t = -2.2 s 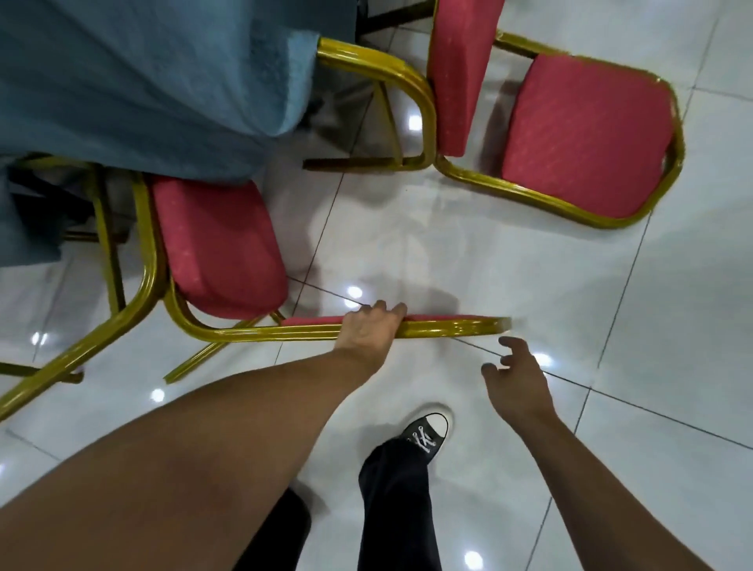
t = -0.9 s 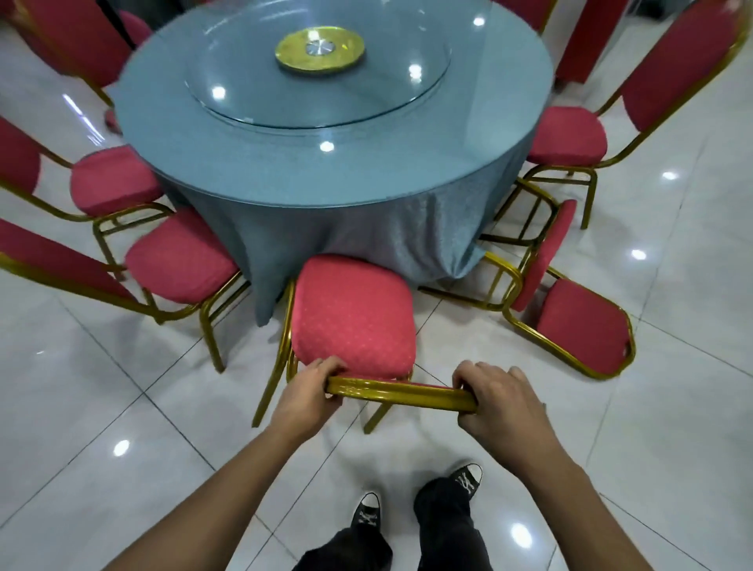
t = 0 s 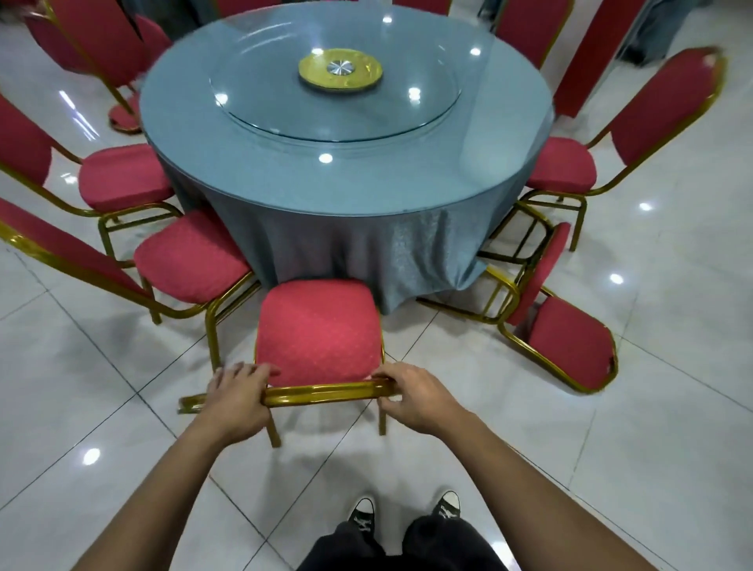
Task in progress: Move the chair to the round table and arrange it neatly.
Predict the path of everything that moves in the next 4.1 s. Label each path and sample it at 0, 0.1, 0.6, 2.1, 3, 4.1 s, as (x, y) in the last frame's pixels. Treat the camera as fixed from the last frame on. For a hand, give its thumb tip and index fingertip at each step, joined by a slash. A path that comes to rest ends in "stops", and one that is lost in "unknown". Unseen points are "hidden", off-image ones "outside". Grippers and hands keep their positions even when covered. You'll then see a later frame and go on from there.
red padded chair with gold frame: (544, 312) (544, 312) (544, 312) (544, 312) (550, 323) (698, 243)
left hand: (271, 403)/(287, 372) (318, 398)/(339, 374) (593, 341)/(590, 332) (736, 242)/(723, 238) (581, 368)/(564, 370) (738, 299)/(725, 311)
right hand: (386, 394)/(376, 379) (414, 383)/(403, 368) (660, 354)/(649, 337) (745, 218)/(734, 217) (589, 321)/(586, 317) (733, 232)/(733, 240)

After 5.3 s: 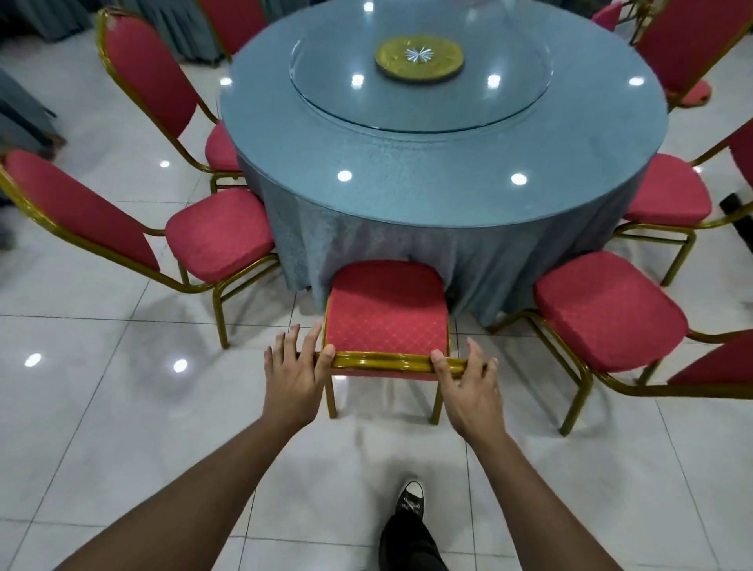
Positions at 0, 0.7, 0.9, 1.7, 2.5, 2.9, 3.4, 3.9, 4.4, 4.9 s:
red padded chair with gold frame: (386, 336) (375, 266) (372, 258) (357, 257) (420, 269) stops
red padded chair with gold frame: (629, 330) (629, 330) (629, 330) (629, 330) (629, 330) (629, 330) (640, 338) (617, 330) (582, 288) (557, 264)
left hand: (323, 346)/(312, 325) (319, 238)/(320, 228) (310, 220)/(313, 213) (409, 232)/(415, 229) outside outside outside outside outside (733, 199)/(685, 199)
right hand: (439, 355)/(471, 339) (410, 246)/(436, 255) (397, 233)/(421, 249) (457, 249)/(479, 244) outside outside outside outside outside outside

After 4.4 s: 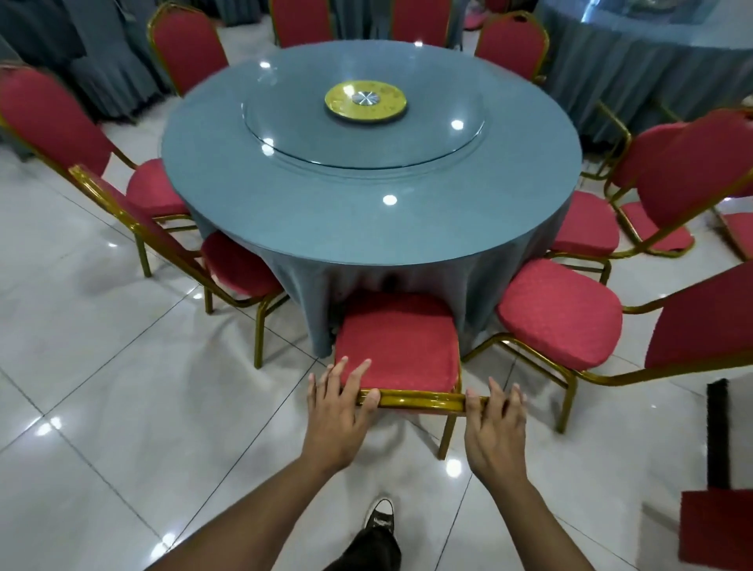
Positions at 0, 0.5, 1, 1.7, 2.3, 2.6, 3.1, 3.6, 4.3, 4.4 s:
red padded chair with gold frame: (398, 365) (397, 329) (401, 328) (406, 337) stops
red padded chair with gold frame: (600, 324) (600, 324) (600, 324) (600, 324) (600, 324) (600, 324) (632, 316) (627, 312) (600, 279) (590, 273)
left hand: (370, 387)/(366, 359) (365, 294)/(361, 283) (374, 297)/(376, 300) (637, 332)/(634, 321) outside outside outside outside (748, 240)/(712, 245) (725, 232)/(687, 238)
right hand: (471, 398)/(480, 386) (459, 301)/(475, 299) (469, 299)/(477, 298) (715, 347)/(706, 328) outside outside outside outside outside/(721, 205) (741, 200)/(702, 200)

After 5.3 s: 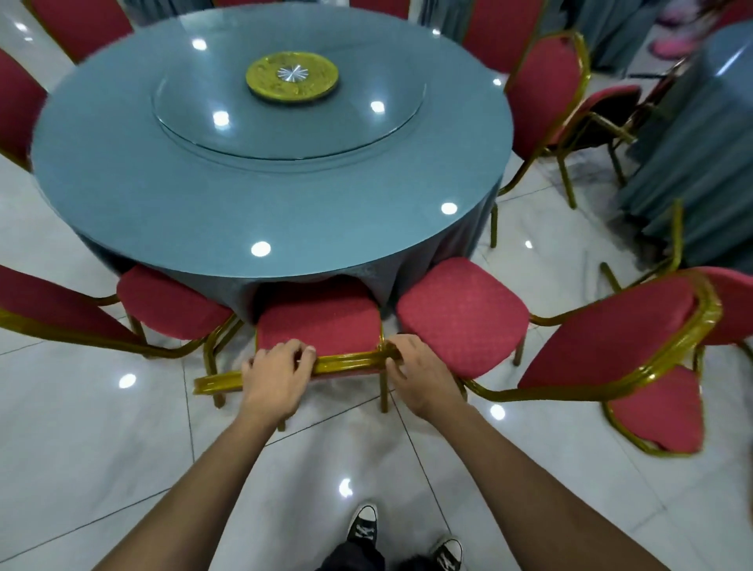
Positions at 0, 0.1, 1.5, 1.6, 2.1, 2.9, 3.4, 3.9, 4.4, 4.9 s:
red padded chair with gold frame: (318, 341) (311, 346) (314, 358) stops
red padded chair with gold frame: (518, 336) (518, 336) (531, 334) (527, 328) (512, 321) (477, 272) (477, 262) (471, 256) (475, 268) (475, 268)
left hand: (313, 345)/(315, 359) (364, 343)/(364, 350) (720, 296)/(709, 290) (726, 297)/(705, 292) (704, 313)/(662, 302) (621, 223)/(588, 218) (616, 195)/(588, 193) (614, 179)/(601, 185) (626, 110)/(618, 108) (620, 52)/(612, 47)
right hand: (395, 354)/(392, 339) (430, 346)/(425, 332) (748, 274)/(734, 260) (732, 274)/(717, 261) (705, 281)/(687, 280) (638, 196)/(611, 192) (615, 172)/(598, 169) (623, 159)/(601, 155) (641, 92)/(629, 84) (626, 40)/(617, 32)

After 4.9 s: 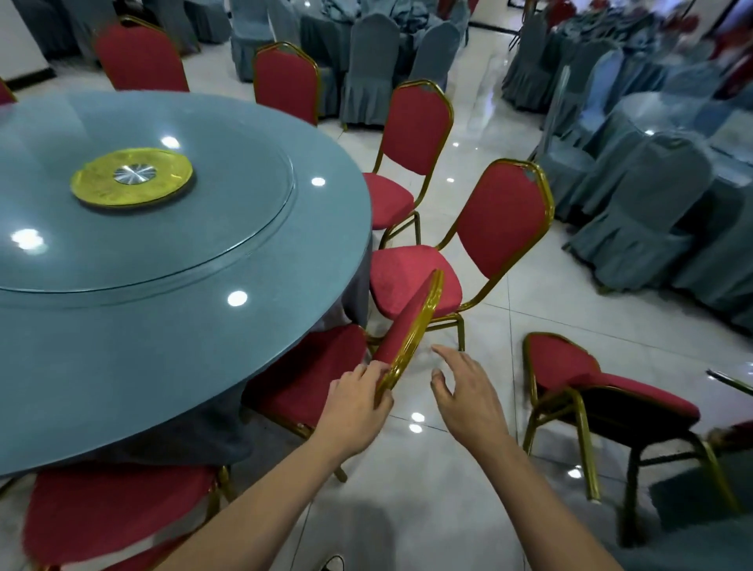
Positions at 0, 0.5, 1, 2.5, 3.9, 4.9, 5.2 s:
red padded chair with gold frame: (353, 365) (361, 350) (354, 364) (435, 257) stops
red padded chair with gold frame: (465, 247) (465, 247) (465, 247) (465, 247) (458, 250) (405, 255) (398, 259)
left hand: (391, 388)/(393, 368) (407, 369)/(423, 315) (376, 398)/(379, 361) (532, 181)/(531, 174) (544, 166)/(526, 182) (491, 177)/(467, 190) (478, 179)/(459, 191)
right hand: (434, 372)/(434, 346) (444, 311)/(438, 280) (434, 339)/(421, 306) (554, 169)/(549, 158) (519, 155)/(512, 156) (481, 163)/(462, 164) (473, 160)/(452, 165)

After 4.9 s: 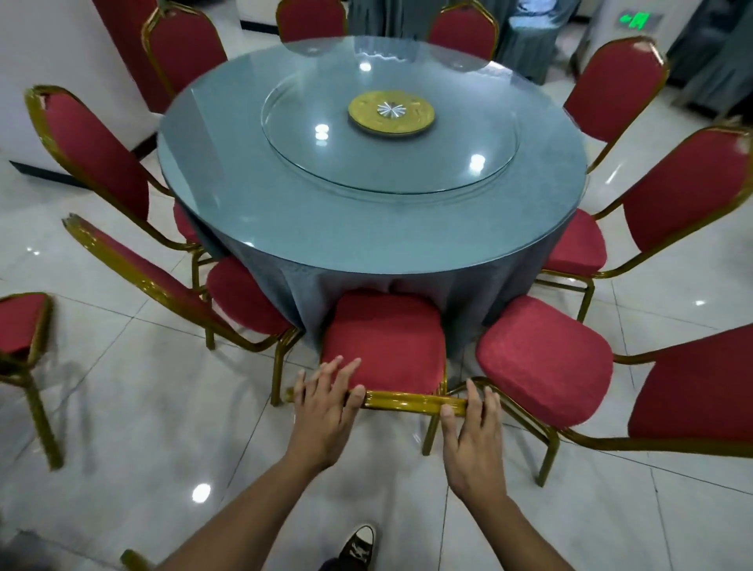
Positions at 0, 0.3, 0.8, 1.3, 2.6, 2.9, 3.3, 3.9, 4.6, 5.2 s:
red padded chair with gold frame: (382, 365) (379, 362) (376, 358) (357, 371) stops
red padded chair with gold frame: (594, 377) (594, 377) (594, 377) (594, 377) (644, 371) (643, 364) (602, 318) (573, 281) (615, 267) (630, 244)
red padded chair with gold frame: (635, 218) (635, 218) (635, 218) (635, 218) (635, 218) (635, 218) (635, 218) (635, 218) (635, 218) (640, 200)
left hand: (353, 380)/(355, 356) (357, 361)/(359, 345) (470, 368)/(468, 356) (744, 443)/(742, 437) outside outside outside/(716, 306) (703, 241)/(665, 250) (751, 200)/(734, 203) outside
right hand: (449, 402)/(469, 378) (448, 379)/(465, 361) (515, 394)/(511, 377) outside outside outside outside/(749, 264) (698, 229)/(679, 224) outside/(748, 178) outside/(750, 128)

